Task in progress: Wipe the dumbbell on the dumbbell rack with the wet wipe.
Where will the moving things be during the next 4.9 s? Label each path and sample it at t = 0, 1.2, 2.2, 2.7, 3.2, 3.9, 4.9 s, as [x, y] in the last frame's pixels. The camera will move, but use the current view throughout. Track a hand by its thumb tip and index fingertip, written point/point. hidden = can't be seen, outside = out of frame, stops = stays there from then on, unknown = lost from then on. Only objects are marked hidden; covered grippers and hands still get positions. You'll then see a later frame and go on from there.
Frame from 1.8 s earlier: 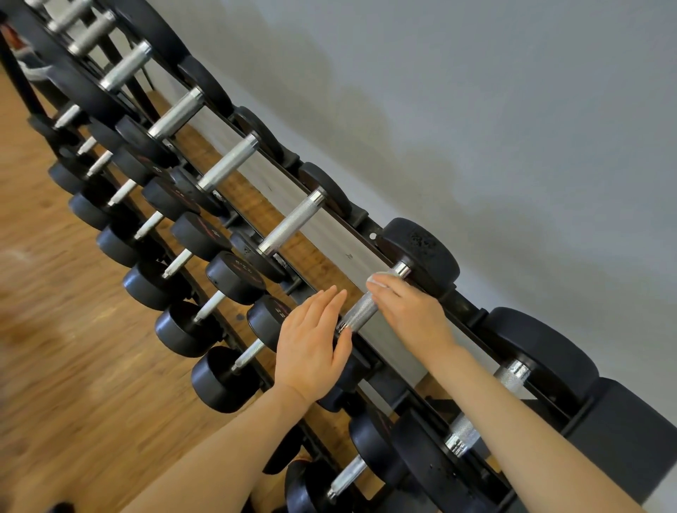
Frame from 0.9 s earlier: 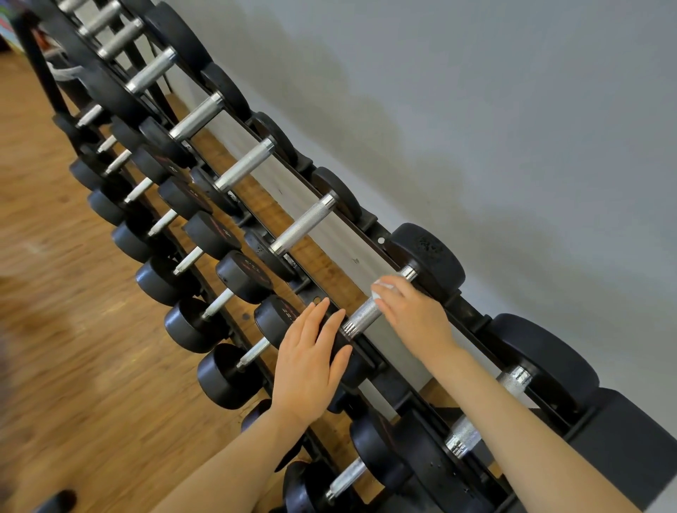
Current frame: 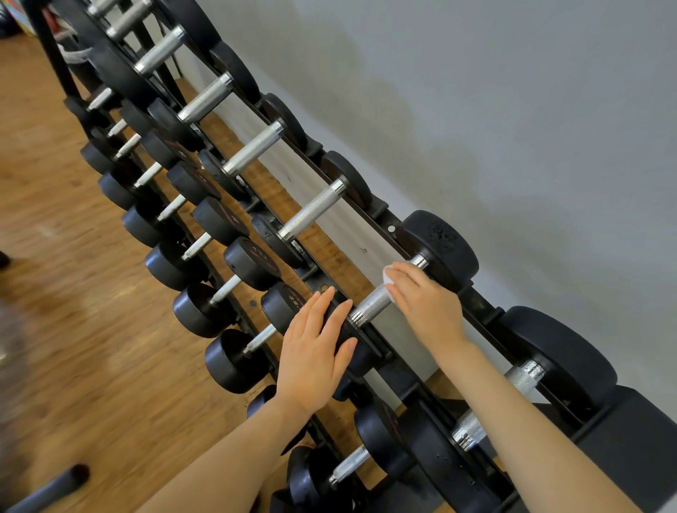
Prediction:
small white wet wipe: [388, 276] [385, 280] [397, 279] [400, 285] [397, 291] stops
right hand: [391, 294]/[392, 274] [385, 296]/[386, 274] [398, 288]/[402, 273] [394, 288]/[386, 290] [398, 291]/[402, 277] [398, 294]/[399, 281] [407, 287]/[399, 284]

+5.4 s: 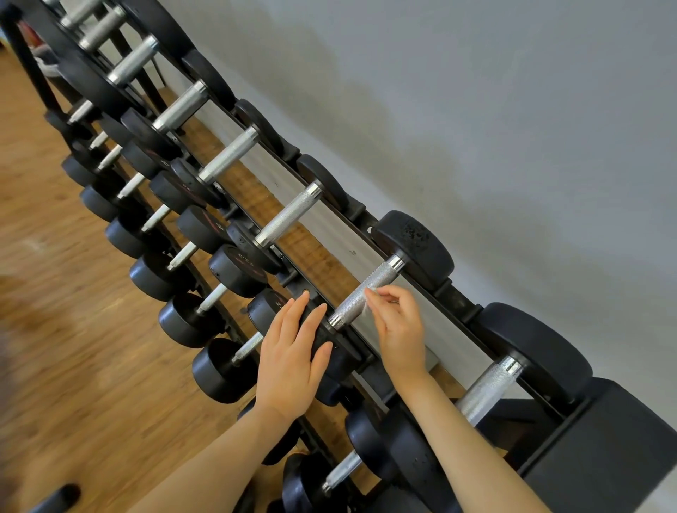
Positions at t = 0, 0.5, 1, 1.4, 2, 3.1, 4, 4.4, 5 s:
small white wet wipe: [368, 298] [367, 302] [361, 310] [361, 306] [340, 307] [343, 307] [337, 308] [343, 307] [355, 309]
right hand: [369, 297]/[370, 295] [373, 301]/[374, 291] [367, 307]/[367, 298] [363, 308]/[363, 295] [342, 315]/[338, 304] [351, 303]/[344, 297] [351, 314]/[340, 299] [353, 318]/[350, 298] [356, 318]/[357, 301]

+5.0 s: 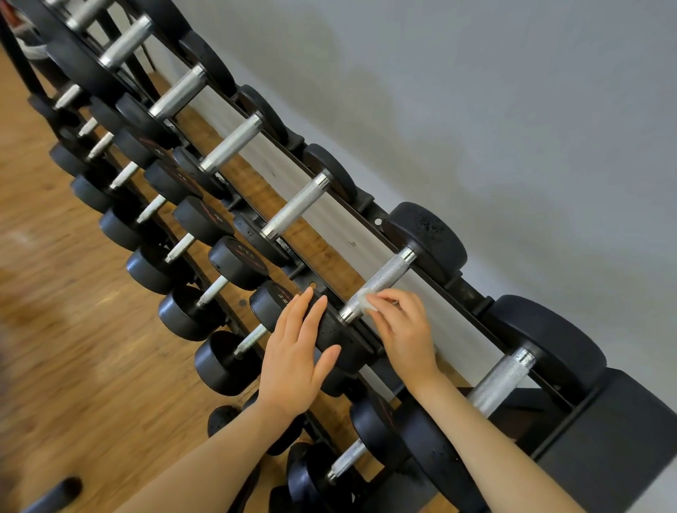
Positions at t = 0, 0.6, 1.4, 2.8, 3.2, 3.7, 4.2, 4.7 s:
small white wet wipe: [366, 303] [356, 314] [368, 307] [516, 418] [557, 408] [527, 370] [528, 373] [523, 383]
left hand: [339, 340]/[322, 296] [338, 338]/[321, 295] [337, 340]/[322, 296] [426, 435]/[422, 377] [471, 425]/[448, 372] [485, 427]/[442, 369] [488, 433]/[450, 376] [484, 433]/[449, 377]
right hand: [368, 311]/[368, 294] [360, 319]/[358, 310] [367, 313]/[368, 299] [516, 432]/[522, 414] [563, 421]/[562, 400] [538, 382]/[535, 364] [532, 383]/[529, 363] [520, 390]/[530, 374]

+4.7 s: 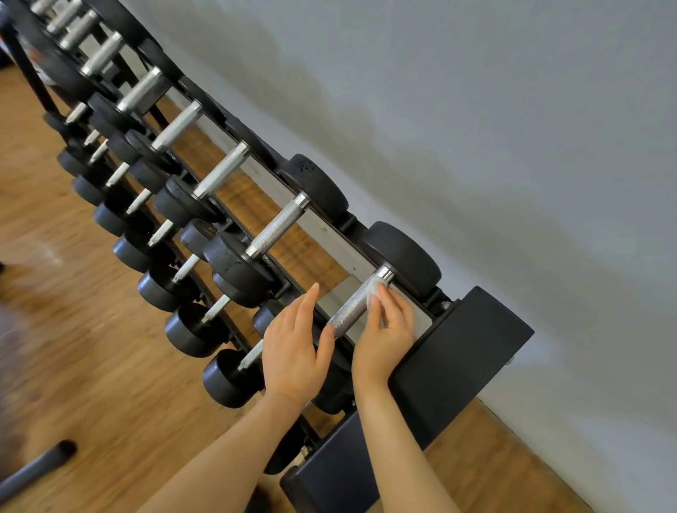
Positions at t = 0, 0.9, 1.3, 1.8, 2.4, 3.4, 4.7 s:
small white wet wipe: [376, 290] [373, 286] [372, 282] [372, 279] [372, 271] [360, 283] [357, 292]
left hand: [330, 322]/[312, 285] [323, 348]/[313, 321] stops
right hand: [375, 297]/[379, 281] [374, 296]/[378, 283] [374, 292]/[378, 280] [369, 294]/[374, 280] [375, 289]/[378, 269] [363, 296]/[362, 282] [360, 309]/[362, 290]

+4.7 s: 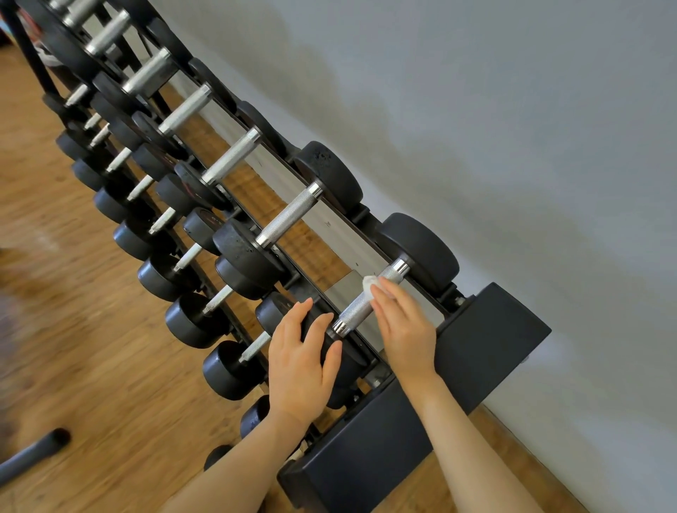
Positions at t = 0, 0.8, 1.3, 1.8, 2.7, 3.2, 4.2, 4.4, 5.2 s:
small white wet wipe: [370, 285] [384, 278] [373, 294] [394, 287] [388, 288] [384, 289] [363, 291] [358, 295] [347, 304]
right hand: [373, 302]/[375, 283] [387, 292]/[390, 278] [376, 306]/[377, 293] [391, 295]/[402, 274] [390, 299]/[393, 280] [384, 298]/[386, 284] [362, 309]/[363, 290] [362, 306]/[359, 293] [350, 318]/[344, 306]

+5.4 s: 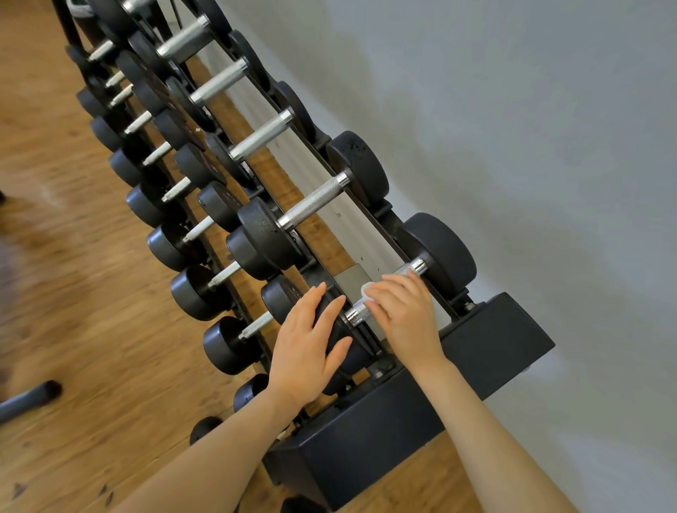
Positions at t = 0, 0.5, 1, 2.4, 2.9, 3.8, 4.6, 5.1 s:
small white wet wipe: [368, 291] [354, 300] [372, 291] [375, 311] [369, 311] [355, 316] hidden hidden
left hand: [347, 336]/[339, 298] [347, 335]/[339, 298] [347, 335]/[339, 298] [346, 336]/[337, 297] [345, 334]/[337, 298] [347, 334]/[336, 294] [343, 340]/[324, 292] [342, 340]/[325, 292]
right hand: [370, 297]/[367, 288] [359, 312]/[355, 298] [371, 305]/[372, 288] [371, 319]/[373, 304] [372, 318]/[371, 304] [354, 327]/[351, 316] [362, 313]/[353, 302] [359, 308]/[352, 300]

